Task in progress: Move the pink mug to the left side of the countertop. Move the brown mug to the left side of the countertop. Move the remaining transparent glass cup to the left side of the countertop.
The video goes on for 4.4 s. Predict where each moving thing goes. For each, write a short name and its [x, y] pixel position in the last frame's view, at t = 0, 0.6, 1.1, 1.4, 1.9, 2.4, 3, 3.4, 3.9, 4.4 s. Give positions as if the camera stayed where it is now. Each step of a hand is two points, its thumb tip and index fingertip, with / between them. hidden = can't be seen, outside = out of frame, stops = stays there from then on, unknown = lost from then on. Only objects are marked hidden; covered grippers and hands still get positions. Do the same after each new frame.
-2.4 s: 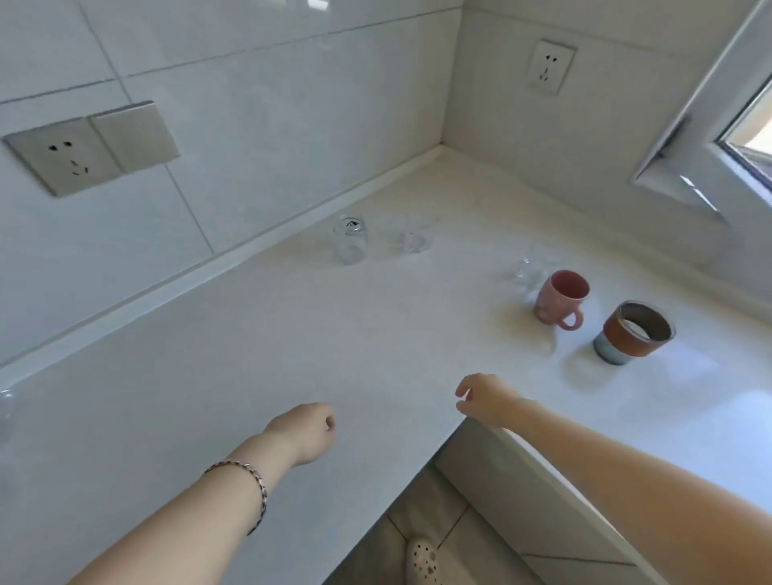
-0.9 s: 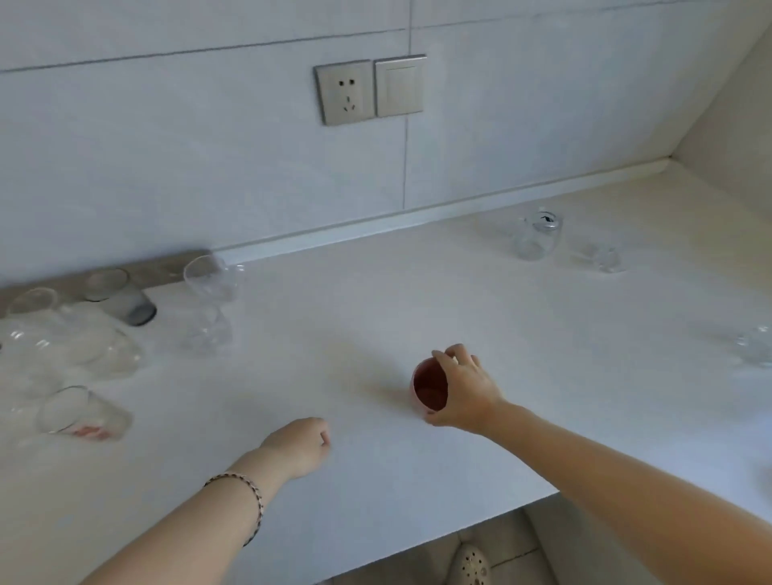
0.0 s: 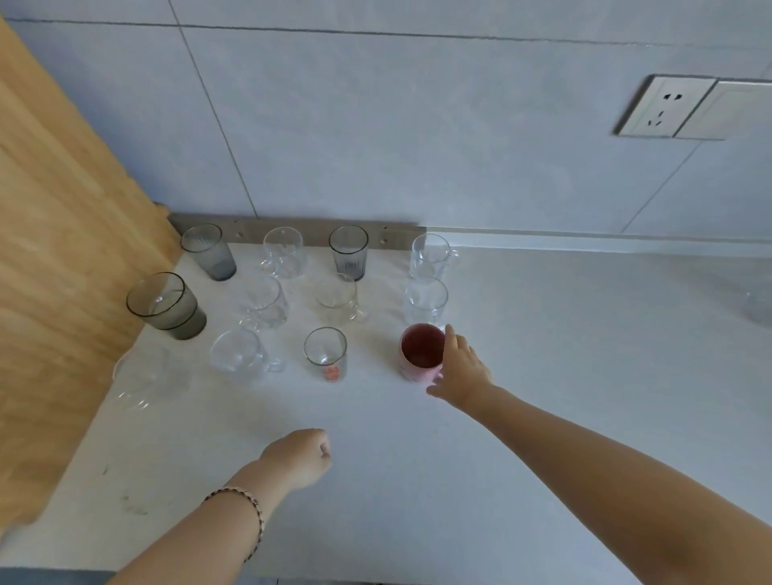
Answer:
smoky glass cup with brown sleeve: outside outside outside outside outside [686, 448] [297, 436] [138, 451] [112, 451] [112, 451]
left hand: [324, 451]/[326, 459] [570, 440]/[572, 445] outside outside outside [538, 475]/[551, 490] [173, 508]/[174, 517] [84, 531]/[96, 536] [137, 523]/[124, 541] [385, 422]/[384, 421]
right hand: [428, 387]/[449, 328] [716, 506]/[707, 492] outside outside outside [702, 485]/[713, 411] [270, 481]/[293, 389] [107, 502]/[130, 411] [212, 469]/[212, 433] [529, 458]/[531, 442]

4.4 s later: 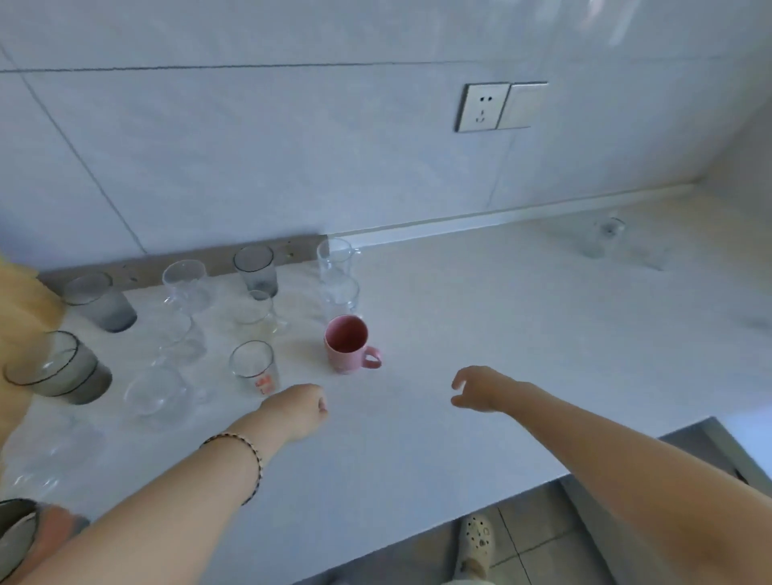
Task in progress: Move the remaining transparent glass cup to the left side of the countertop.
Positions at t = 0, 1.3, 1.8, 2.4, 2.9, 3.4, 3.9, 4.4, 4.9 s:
rounded glass mug with black logo: [603, 236] [600, 233] [546, 276] [320, 419] [179, 464] [163, 478] stops
left hand: [325, 408]/[325, 409] [492, 288]/[494, 291] [458, 333]/[461, 336] [219, 492]/[223, 505] [120, 583]/outside [209, 515]/[213, 526] [442, 375]/[443, 379] [566, 305]/[567, 309] [574, 287]/[575, 290]
right hand: [452, 397]/[453, 386] [592, 233]/[614, 221] [543, 288]/[548, 260] [310, 453]/[316, 392] [154, 503]/[182, 440] [309, 462]/[308, 437] [578, 374]/[575, 368] [679, 299]/[677, 293] [661, 247]/[700, 238]

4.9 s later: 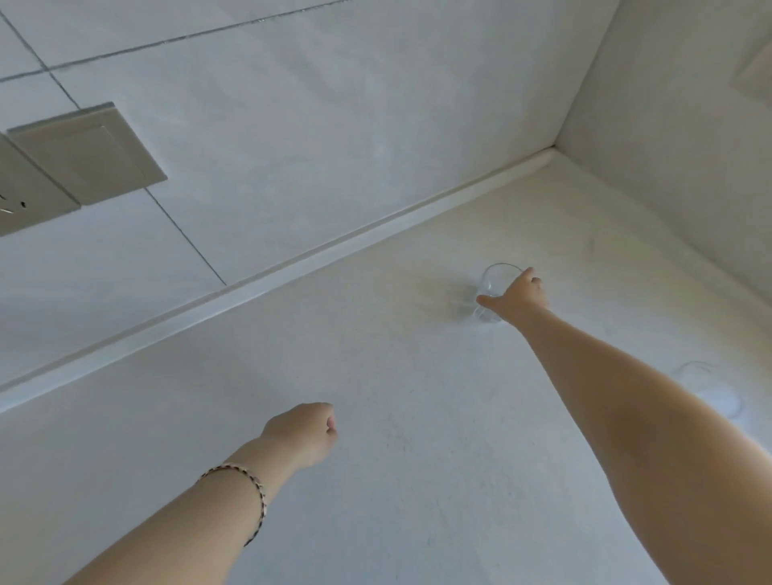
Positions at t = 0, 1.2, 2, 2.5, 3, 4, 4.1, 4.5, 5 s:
clear glass cup with handle: [498, 289] outside outside outside stops
clear glass cup with ornate handle: [706, 388] [706, 388] [706, 388] [706, 388] [706, 388] [647, 393] [607, 403] [334, 584] outside
left hand: [329, 420]/[330, 426] outside outside outside outside [431, 515]/[433, 521] [410, 530]/[414, 538] outside outside
right hand: [479, 297]/[536, 267] outside outside outside outside [657, 428]/[677, 371] [616, 440]/[630, 378] outside/[326, 533] outside

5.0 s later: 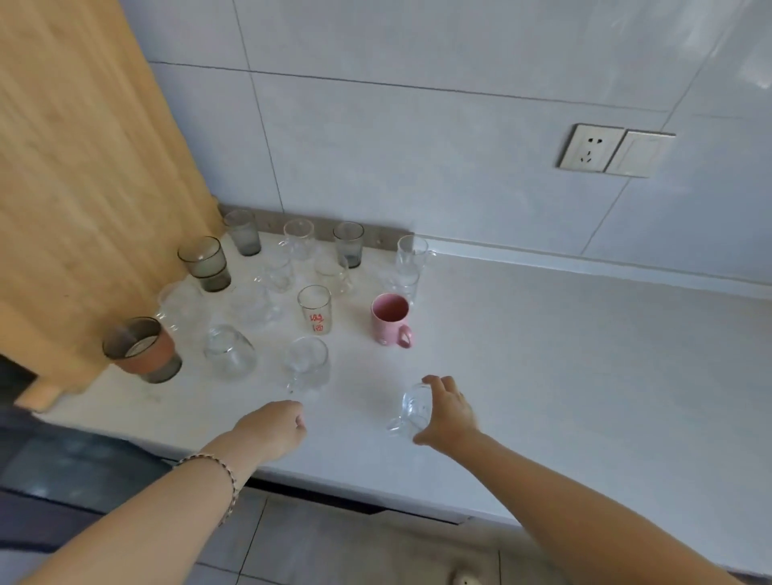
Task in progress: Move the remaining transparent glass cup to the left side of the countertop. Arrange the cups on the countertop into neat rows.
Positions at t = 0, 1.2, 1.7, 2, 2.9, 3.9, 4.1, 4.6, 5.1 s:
clear glass cup with ornate handle: [416, 409] [372, 355] stops
clear faceted glass mug: [413, 252] [413, 252] [413, 252] [413, 252] [413, 252] [373, 245] [373, 247] [371, 247] [379, 247]
left hand: [299, 423]/[298, 432] [211, 248]/[216, 257] [240, 230]/[225, 200] [253, 230]/[238, 217] [263, 218]/[251, 183] [342, 237]/[328, 218] stops
right hand: [415, 436]/[423, 377] [282, 252]/[291, 251] [278, 227]/[309, 219] [279, 235]/[317, 224] [276, 224]/[302, 208] [360, 256]/[372, 230] [374, 262]/[369, 228] [373, 258]/[368, 227] [368, 256]/[396, 240]

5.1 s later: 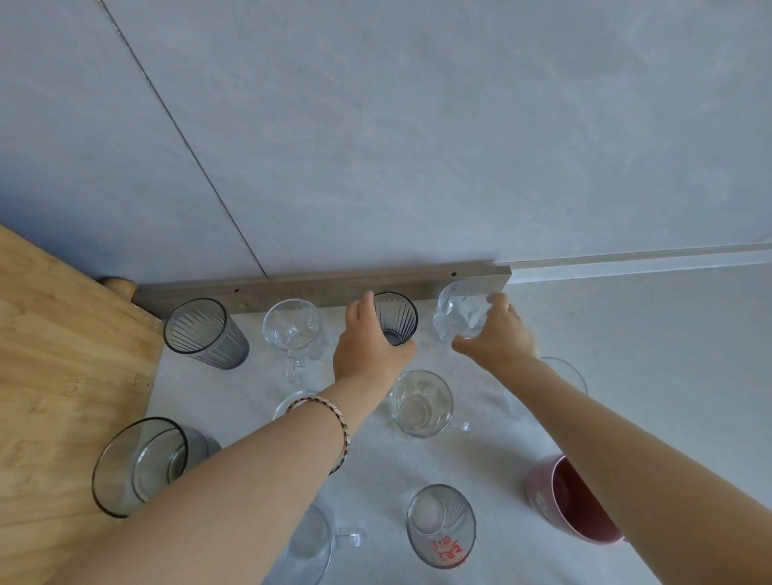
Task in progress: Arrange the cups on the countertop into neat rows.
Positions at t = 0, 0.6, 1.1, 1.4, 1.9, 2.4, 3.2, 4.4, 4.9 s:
clear faceted glass mug: [463, 311] [475, 315] stops
smoky stepped glass tumbler: [150, 464] [150, 464] [150, 464] [152, 468] [189, 437] stops
small clear glass mug: [296, 405] [296, 405] [296, 405] [293, 426] [282, 420] [281, 426] stops
yellowish glass mug: [421, 403] [421, 403] [421, 403] [421, 403] [421, 403] [421, 403] [427, 401] [408, 407] [402, 401]
wide clear glass mug: [552, 384] [552, 384] [552, 384] [552, 384] [552, 384] [552, 384] [534, 393] [497, 409] [495, 405]
left hand: [412, 334]/[368, 284] [417, 344]/[366, 282] [194, 435]/[127, 387] [188, 469]/[129, 407] [205, 464]/[179, 381] [214, 466]/[181, 377] [454, 434]/[404, 361] [396, 437]/[410, 365] [431, 423]/[375, 364]
right hand: [457, 340]/[489, 293] [461, 342]/[491, 281] [302, 428]/[339, 360] [272, 471]/[304, 388] [267, 466]/[302, 384] [259, 473]/[306, 376] [520, 428]/[541, 354] [473, 432]/[511, 371] [469, 426]/[517, 368]

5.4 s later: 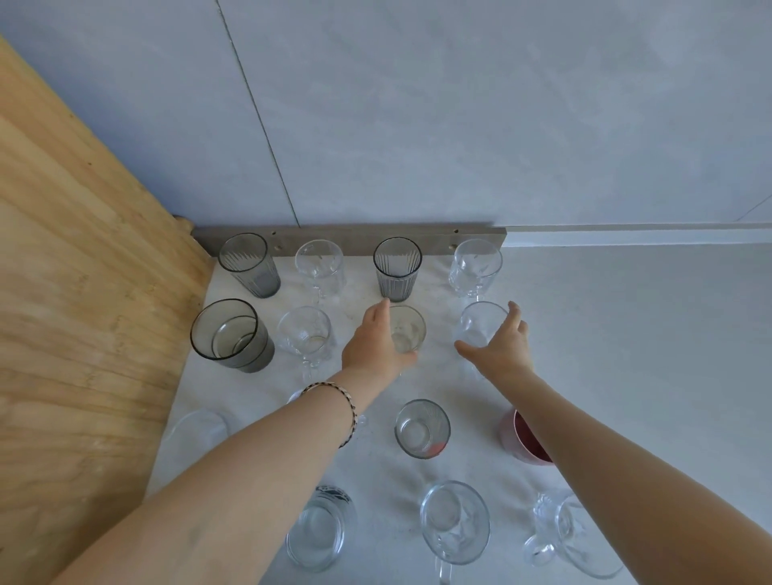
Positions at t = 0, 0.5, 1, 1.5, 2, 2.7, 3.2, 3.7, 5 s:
pink ceramic mug: [523, 437] [523, 437] [523, 437] [523, 437] [523, 437] [523, 437] [523, 437] [494, 429] [496, 482]
clear round glass mug: [321, 417] [321, 417] [308, 429] [300, 423] [301, 419] [298, 432] stops
glass with red lettering: [422, 428] [422, 428] [422, 428] [422, 428] [422, 428] [422, 428] [422, 428] [412, 431] [388, 463]
left hand: [420, 349]/[387, 295] [247, 436]/[191, 388] [230, 455]/[187, 417] [237, 449]/[199, 400] [219, 450]/[201, 386] [230, 449]/[195, 383] [445, 456]/[426, 379] [427, 455]/[412, 398] [275, 491]/[255, 423]
right hand: [453, 344]/[507, 303] [298, 451]/[316, 373] [280, 474]/[326, 392] [267, 457]/[323, 394] [276, 454]/[318, 390] [273, 470]/[324, 394] [510, 447]/[537, 373] [458, 439]/[503, 383] [350, 513]/[381, 450]

